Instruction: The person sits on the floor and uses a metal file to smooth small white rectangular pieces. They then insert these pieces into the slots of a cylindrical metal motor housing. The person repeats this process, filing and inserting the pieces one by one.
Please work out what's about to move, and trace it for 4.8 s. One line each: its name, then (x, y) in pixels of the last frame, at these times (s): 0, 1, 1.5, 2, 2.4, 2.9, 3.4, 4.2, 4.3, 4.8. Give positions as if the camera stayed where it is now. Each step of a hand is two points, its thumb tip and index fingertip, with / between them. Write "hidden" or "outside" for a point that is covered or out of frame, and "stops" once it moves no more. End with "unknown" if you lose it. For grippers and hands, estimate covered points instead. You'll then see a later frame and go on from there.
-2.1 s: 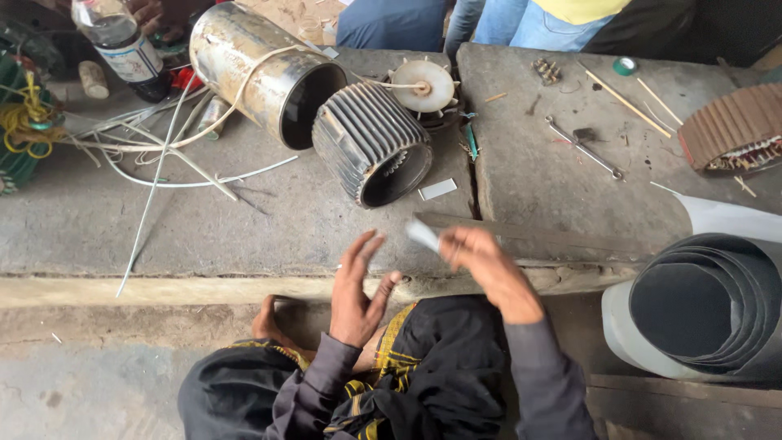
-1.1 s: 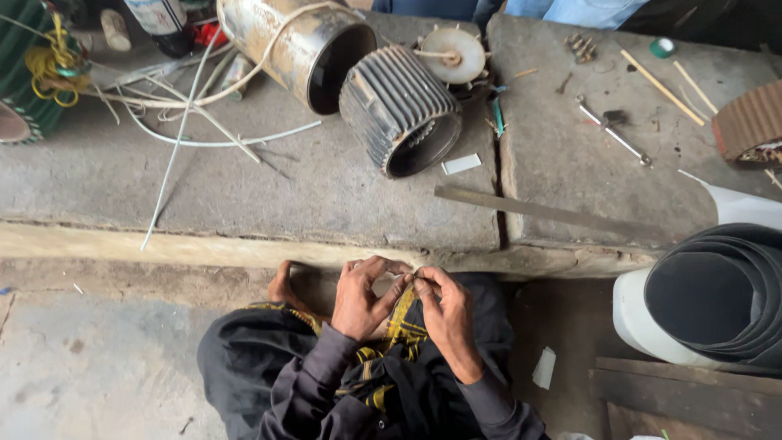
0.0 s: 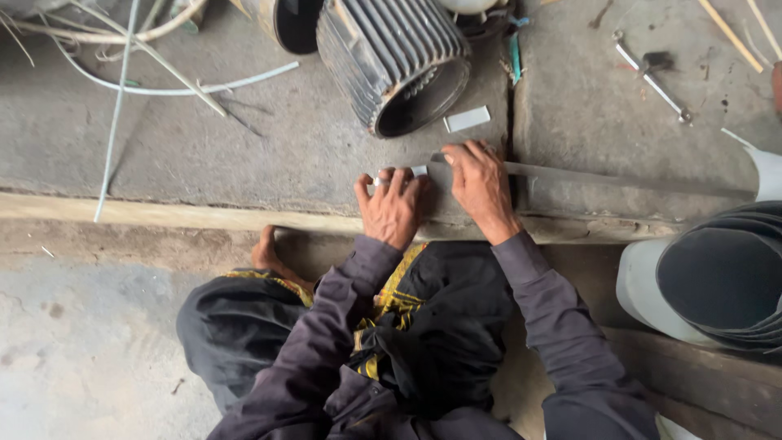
long flat metal ruler: (593, 178) (567, 165) (563, 155) (565, 157) (571, 158) (573, 158) (580, 162) stops
left hand: (417, 192)/(420, 174) (443, 215)/(425, 172) (446, 219)/(427, 174) (441, 214)/(417, 170) stops
right hand: (453, 155)/(447, 147) (433, 161)/(432, 151) (430, 155)/(428, 143) (435, 162)/(432, 155) (434, 157)/(433, 149) (435, 169)/(431, 163) (430, 166)/(435, 152) (436, 168)/(439, 161) stops

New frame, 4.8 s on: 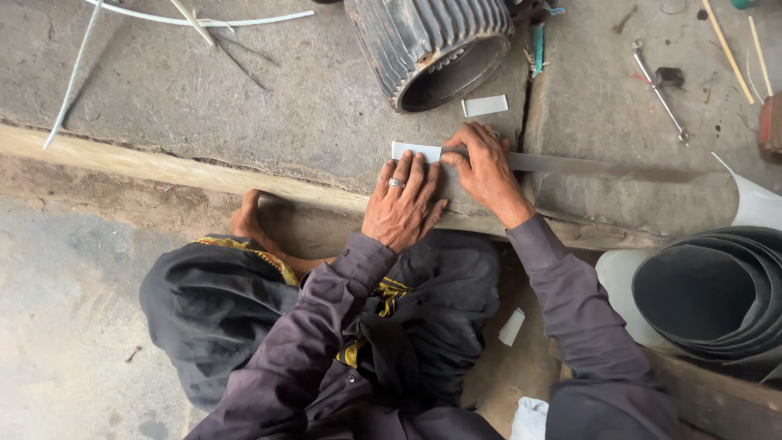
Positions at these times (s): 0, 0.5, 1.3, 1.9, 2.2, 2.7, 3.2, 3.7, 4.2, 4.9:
small white rectangular piece: (415, 152) (415, 150) (432, 193) (422, 218) (422, 193) (421, 157) (417, 158) (420, 157) (420, 155) (441, 158)
long flat metal ruler: (586, 167) (578, 160) (596, 172) (596, 172) (596, 172) (596, 172) (600, 164) (601, 165) (598, 164) (602, 178)
left hand: (443, 201)/(434, 160) (441, 202)/(434, 160) (434, 188)/(433, 179) (424, 233)/(413, 221) (434, 161)/(435, 140) (437, 192)/(439, 159) (451, 220)/(433, 161) (458, 221)/(436, 157) (460, 221)/(437, 158) (454, 217)/(441, 165)
right hand: (446, 153)/(453, 146) (444, 135)/(450, 127) (436, 208)/(446, 187) (427, 233)/(421, 226) (478, 195)/(474, 186) (471, 146)/(474, 123) (463, 144)/(454, 132) (452, 145)/(458, 137) (452, 142)/(452, 131) (457, 152)/(458, 143)

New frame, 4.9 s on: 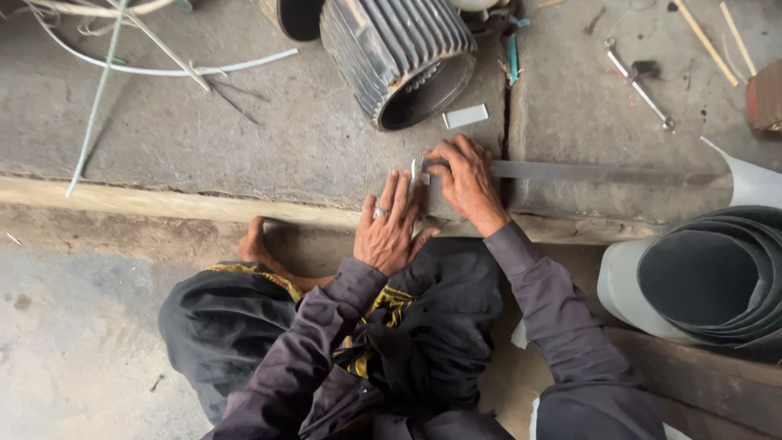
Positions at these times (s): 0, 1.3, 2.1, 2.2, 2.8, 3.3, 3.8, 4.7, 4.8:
small white rectangular piece: (415, 175) (396, 170) (386, 168) (387, 165) (385, 159) (387, 164) (387, 158) (340, 139) (340, 139)
small white rectangular piece: (466, 116) (466, 116) (466, 116) (466, 116) (466, 116) (466, 116) (466, 116) (466, 116) (457, 92)
long flat metal ruler: (578, 172) (572, 164) (564, 161) (564, 158) (550, 147) (556, 153) (557, 153) (545, 172) (545, 172)
left hand: (436, 229)/(415, 181) (425, 222)/(403, 173) (421, 222)/(396, 171) (422, 225)/(404, 174) (428, 224)/(408, 173) (428, 223)/(407, 172) (426, 222)/(410, 172) (373, 235)/(371, 199) (377, 225)/(370, 199)
right hand: (431, 166)/(431, 158) (417, 171)/(408, 152) (416, 165)/(417, 157) (418, 160)/(419, 150) (418, 162)/(415, 156) (420, 162)/(422, 153) (419, 151)/(423, 144) (429, 103)/(436, 104) (420, 107)/(428, 105)

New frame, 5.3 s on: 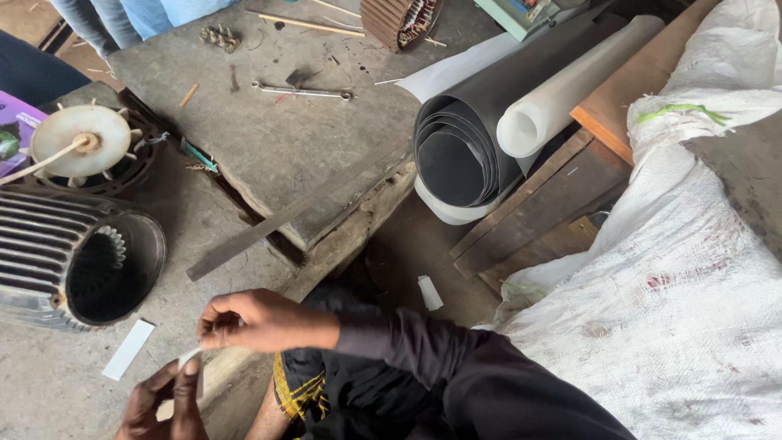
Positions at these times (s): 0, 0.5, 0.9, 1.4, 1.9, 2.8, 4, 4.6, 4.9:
small white rectangular piece: (191, 357) (189, 371) (204, 377) (195, 382) (193, 386) hidden (179, 337) (168, 334) (175, 335)
long flat metal ruler: (305, 203) (305, 203) (305, 203) (305, 203) (305, 203) (305, 203) (303, 209) (280, 211) (269, 217)
left hand: (192, 366)/(180, 369) (195, 373)/(184, 376) (213, 378)/(199, 373) (199, 380)/(180, 387) (183, 390)/(170, 400) (193, 379)/(184, 369) (244, 332)/(204, 321) (235, 334)/(183, 325) (238, 331)/(186, 324)
right hand: (206, 353)/(205, 345) (210, 361)/(196, 358) (224, 364)/(206, 365) (212, 375)/(199, 368) (202, 390)/(185, 372) (255, 339)/(240, 331) (207, 308)/(179, 287) (182, 306)/(177, 296) (184, 312)/(181, 305)

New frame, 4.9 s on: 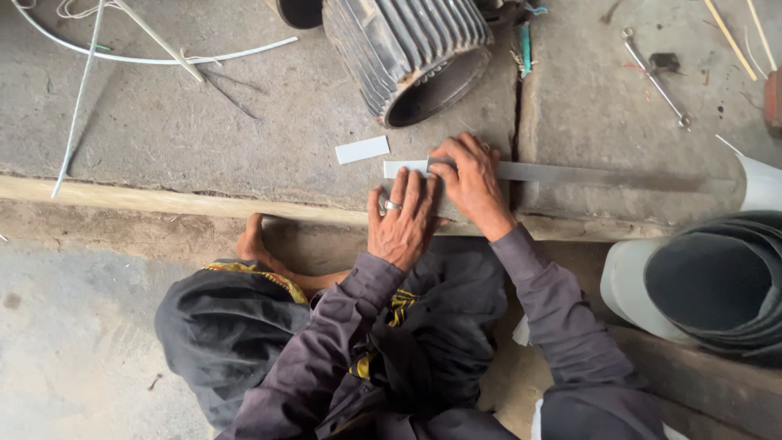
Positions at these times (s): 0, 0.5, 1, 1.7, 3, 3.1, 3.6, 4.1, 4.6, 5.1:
small white rectangular piece: (407, 169) (409, 167) (413, 165) (412, 172) (408, 172) (413, 172) (428, 206) (436, 221) (379, 200) (395, 185)
long flat metal ruler: (583, 175) (591, 162) (593, 159) (586, 173) (573, 168) (577, 171) (595, 172) (595, 172) (595, 172) (605, 160)
left hand: (445, 217)/(431, 174) (447, 216)/(433, 172) (432, 216)/(426, 173) (429, 219)/(425, 177) (450, 227)/(429, 179) (449, 230)/(432, 186) (420, 207)/(419, 192) (437, 226)/(434, 215) (414, 225)/(413, 212) (423, 170)/(420, 155)
right hand: (434, 163)/(437, 156) (437, 146)/(441, 136) (444, 166)/(444, 160) (444, 163)/(444, 156) (449, 155)/(449, 147) (439, 177)/(440, 162) (437, 221)/(436, 215) (453, 220)/(461, 213) (442, 224)/(444, 216) (462, 168)/(446, 143)

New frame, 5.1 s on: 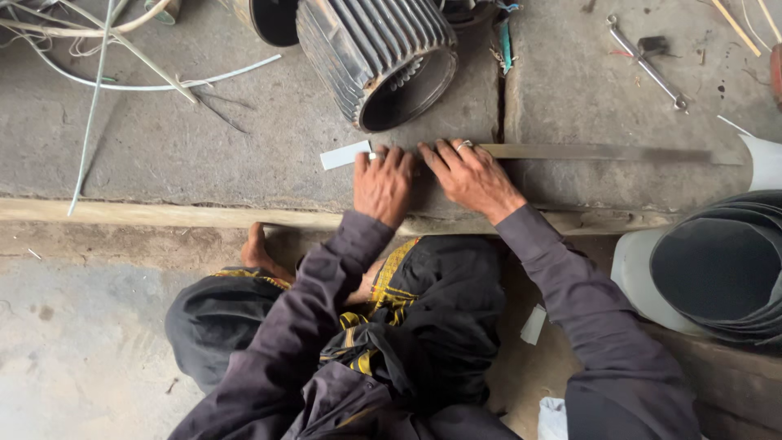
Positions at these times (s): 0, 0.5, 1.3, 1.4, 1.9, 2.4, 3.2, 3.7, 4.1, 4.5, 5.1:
small white rectangular piece: (381, 186) (396, 173) stops
long flat metal ruler: (580, 152) (561, 144) (566, 151) (565, 153) (557, 144) (558, 148) (574, 162) (563, 156) (562, 153) (564, 157) (563, 160)
left hand: (409, 172)/(406, 158) (440, 216)/(420, 174) (439, 218)/(418, 172) (438, 217)/(413, 171) (435, 211)/(414, 166) (434, 211)/(410, 167) (436, 214)/(415, 170) (435, 216)/(414, 172) stops
right hand: (446, 168)/(429, 145) (422, 165)/(420, 153) (421, 155)/(423, 144) (422, 156)/(425, 146) (422, 153)/(425, 146) (429, 159)/(426, 154) (429, 160)/(433, 145) (430, 163)/(431, 157) (429, 164)/(430, 159) (430, 171)/(432, 165) (430, 159)/(430, 148)

